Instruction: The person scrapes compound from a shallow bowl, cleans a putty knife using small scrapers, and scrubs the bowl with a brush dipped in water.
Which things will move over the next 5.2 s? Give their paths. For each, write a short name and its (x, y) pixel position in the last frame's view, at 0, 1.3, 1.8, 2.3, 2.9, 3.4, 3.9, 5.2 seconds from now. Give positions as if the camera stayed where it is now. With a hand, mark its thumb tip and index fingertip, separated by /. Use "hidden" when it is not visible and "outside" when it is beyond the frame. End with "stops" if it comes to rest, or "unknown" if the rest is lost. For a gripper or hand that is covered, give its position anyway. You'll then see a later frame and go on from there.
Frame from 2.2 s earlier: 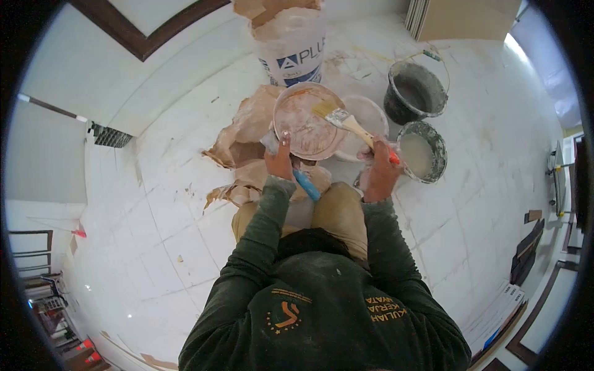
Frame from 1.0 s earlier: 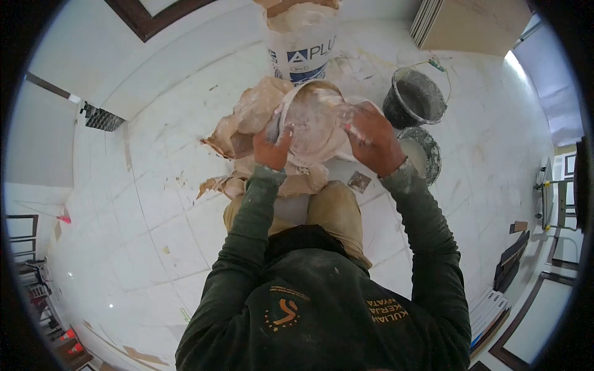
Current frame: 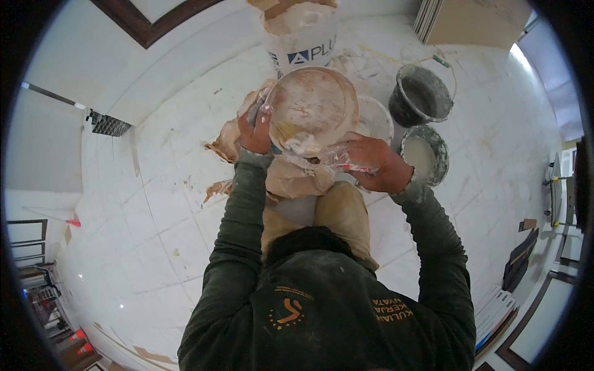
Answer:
shallow orange plastic bowl: (312, 111) (381, 84) (379, 91) (375, 95) (382, 88) (380, 89) (380, 93) (391, 78)
paintbrush with red-tipped wooden handle: (321, 153) (392, 126) (424, 168) (445, 162) (389, 111) (391, 119) (401, 110) (407, 104)
blue-handled putty knife: (274, 148) (327, 92) hidden hidden hidden hidden hidden hidden
small metal scrapers: (256, 111) (362, 99) (358, 104) (346, 89) (340, 83) (347, 84) (356, 91) (371, 94)
left hand: (260, 111)/(262, 99) (366, 98)/(373, 79) (363, 105)/(367, 85) (356, 89)/(347, 73) (351, 85)/(348, 73) (356, 83)/(353, 67) (362, 92)/(364, 75) (376, 93)/(383, 77)
right hand: (347, 167)/(336, 158) (401, 138)/(405, 129) (421, 168)/(424, 169) (458, 175)/(456, 171) (407, 120)/(403, 119) (405, 123)/(403, 121) (409, 119)/(411, 109) (405, 114)/(407, 103)

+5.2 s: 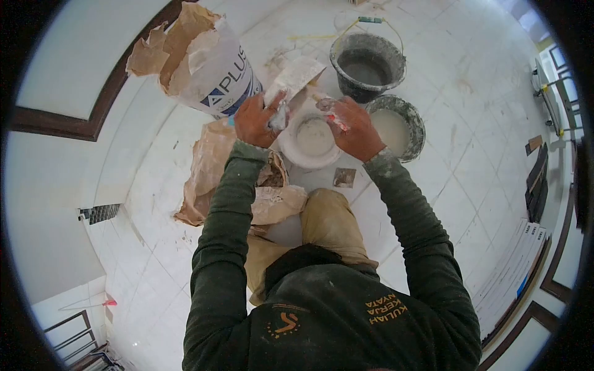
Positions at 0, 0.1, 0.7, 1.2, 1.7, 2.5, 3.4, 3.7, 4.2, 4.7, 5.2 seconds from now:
shallow orange plastic bowl: (295, 85) (297, 86) (303, 86) (302, 92) (290, 87) (311, 85) (306, 75) (304, 80) (304, 75) (293, 103) (283, 153)
paintbrush with red-tipped wooden handle: (326, 106) (322, 112) (351, 95) (313, 121) (406, 133) (358, 111) (335, 114) (349, 111) (339, 134) (406, 150) hidden
small metal scrapers: (279, 117) (278, 116) (278, 119) (271, 120) (249, 119) (276, 115) (279, 109) (275, 110) (279, 108) (268, 129) (242, 167)
left hand: (287, 111)/(284, 91) (286, 111)/(283, 90) (282, 112)/(281, 90) (274, 113)/(273, 93) (257, 116)/(247, 97) (284, 113)/(273, 89) (281, 102)/(280, 78) (277, 104)/(276, 82) (282, 102)/(281, 83) (277, 127)/(270, 109) (248, 166)/(242, 160)
right hand: (328, 119)/(325, 105) (324, 125)/(325, 108) (363, 98)/(362, 96) (344, 110)/(337, 110) (409, 134)/(408, 132) (400, 127)/(396, 122) (339, 125)/(341, 113) (352, 124)/(355, 109) (364, 143)/(362, 136) (411, 142)/(414, 139) (363, 82)/(358, 70)

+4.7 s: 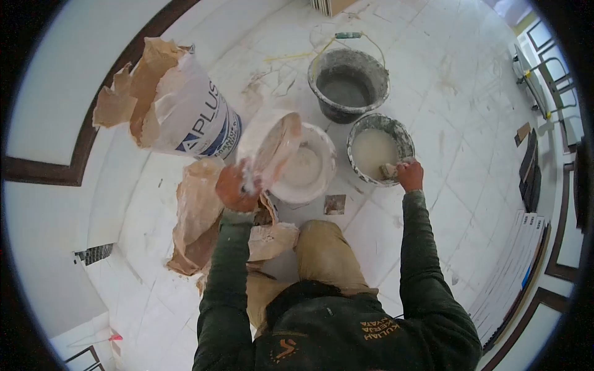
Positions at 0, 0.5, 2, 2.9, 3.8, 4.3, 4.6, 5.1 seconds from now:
shallow orange plastic bowl: (271, 148) (268, 194) (293, 122) (299, 117) (262, 155) (239, 266) (222, 311) (179, 318)
paintbrush with red-tipped wooden handle: (395, 170) hidden (395, 153) stops
blue-handled putty knife: hidden hidden (288, 175) (292, 171) (261, 219) (261, 309) (248, 339) (213, 346)
small metal scrapers: (248, 180) (228, 213) (265, 146) (270, 142) (223, 198) (216, 296) (206, 336) (169, 340)
clear plastic cup: hidden (335, 91) (335, 71) (339, 71) (340, 92) hidden hidden hidden
left hand: (257, 176)/(247, 158) (233, 213)/(227, 205) (273, 135)/(268, 135) (282, 134)/(281, 134) (247, 194)/(238, 181) (225, 290)/(233, 285) (216, 331)/(217, 321) (172, 337)/(181, 328)
right hand: (400, 164)/(404, 160) (345, 102)/(338, 90) (340, 78)/(339, 71) (346, 76)/(344, 66) (364, 151)/(358, 143) (375, 269)/(378, 260) (380, 264)/(381, 249) (329, 304)/(328, 285)

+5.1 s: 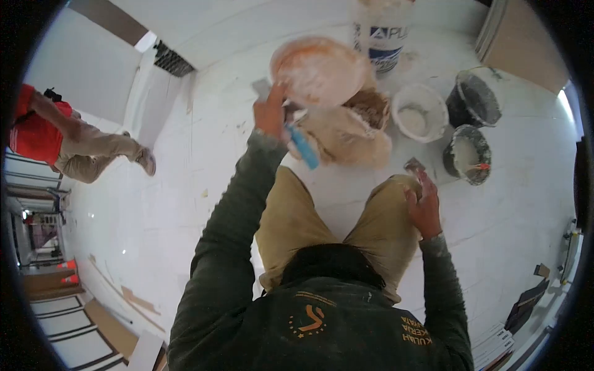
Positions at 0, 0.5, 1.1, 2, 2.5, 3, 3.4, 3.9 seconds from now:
shallow orange plastic bowl: (318, 72) (338, 13) outside hidden hidden hidden hidden outside
blue-handled putty knife: (294, 134) (307, 74) hidden hidden hidden hidden outside (381, 20)
small metal scrapers: (263, 89) (276, 30) hidden hidden hidden hidden hidden outside
left hand: (282, 81)/(290, 91) (300, 27)/(303, 39) unknown
right hand: (411, 192)/(421, 174) (387, 229)/(398, 210) (415, 315)/(413, 306) (372, 172)/(369, 188) unknown

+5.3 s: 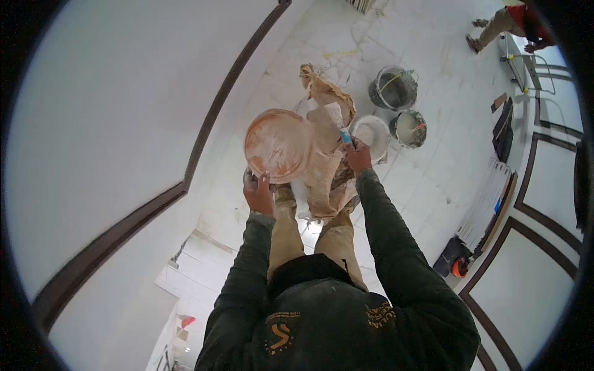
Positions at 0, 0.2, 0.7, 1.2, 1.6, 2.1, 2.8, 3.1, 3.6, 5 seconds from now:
shallow orange plastic bowl: (279, 146) (286, 141) (299, 133) (297, 138) (295, 139) (293, 140) (274, 141) (249, 152) (242, 155) (291, 128)
blue-handled putty knife: (343, 131) (351, 132) (333, 143) (314, 145) (316, 147) (318, 149) (350, 132) (336, 128) (326, 127) (343, 127)
small metal scrapers: (251, 177) (259, 170) (270, 165) (268, 169) (266, 170) (265, 171) (247, 171) (225, 184) (219, 183) (267, 156)
left hand: (265, 172)/(257, 161) (274, 166)/(266, 156) (285, 160)/(278, 150) (282, 164)/(275, 154) (281, 165)/(274, 155) (280, 166)/(273, 156) (263, 167)/(256, 158) (239, 180)/(232, 169) (231, 182)/(226, 171) (281, 152)/(272, 143)
right hand: (346, 144)/(343, 144) (357, 147)/(354, 145) (348, 158)/(344, 157) (331, 155)/(327, 158) (333, 155)/(326, 160) (338, 160)/(324, 164) (355, 143)/(353, 143) (335, 132)/(339, 131) (323, 131)/(326, 128) (350, 141)/(346, 140)

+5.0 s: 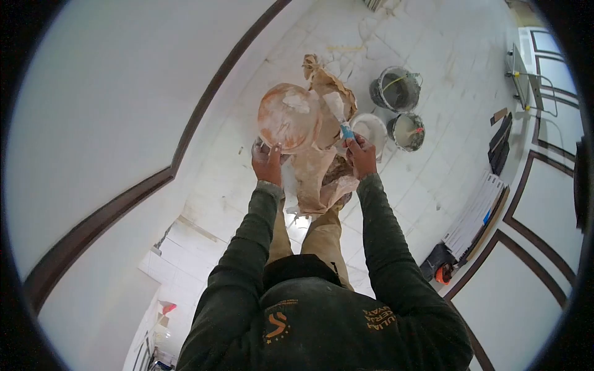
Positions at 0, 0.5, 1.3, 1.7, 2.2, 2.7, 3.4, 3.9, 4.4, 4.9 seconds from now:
shallow orange plastic bowl: (290, 119) (295, 115) (295, 115) (296, 117) (300, 119) (301, 121) (307, 124) (306, 126) (300, 124) (292, 122)
blue-handled putty knife: (343, 123) (328, 132) (313, 147) (324, 145) (345, 136) (346, 143) (357, 155) (362, 148) (358, 141) (351, 135)
small metal scrapers: (261, 147) (267, 146) (266, 145) (266, 146) (266, 147) (266, 150) (271, 154) (268, 154) (262, 152) (254, 150)
left hand: (277, 144)/(267, 134) (283, 143)/(273, 132) (281, 144)/(272, 134) (282, 145)/(273, 135) (281, 149)/(273, 135) (284, 151)/(275, 137) (288, 154)/(278, 139) (286, 157)/(276, 141) (277, 153)/(271, 138) (270, 150)/(264, 136)
right hand: (350, 139)/(345, 138) (339, 150)/(335, 151) (328, 163)/(320, 163) (338, 162)/(330, 161) (348, 152)/(352, 139) (353, 160)/(357, 148) (366, 176)/(369, 162) (373, 167)/(375, 155) (368, 159)/(371, 148) (361, 154)/(362, 143)

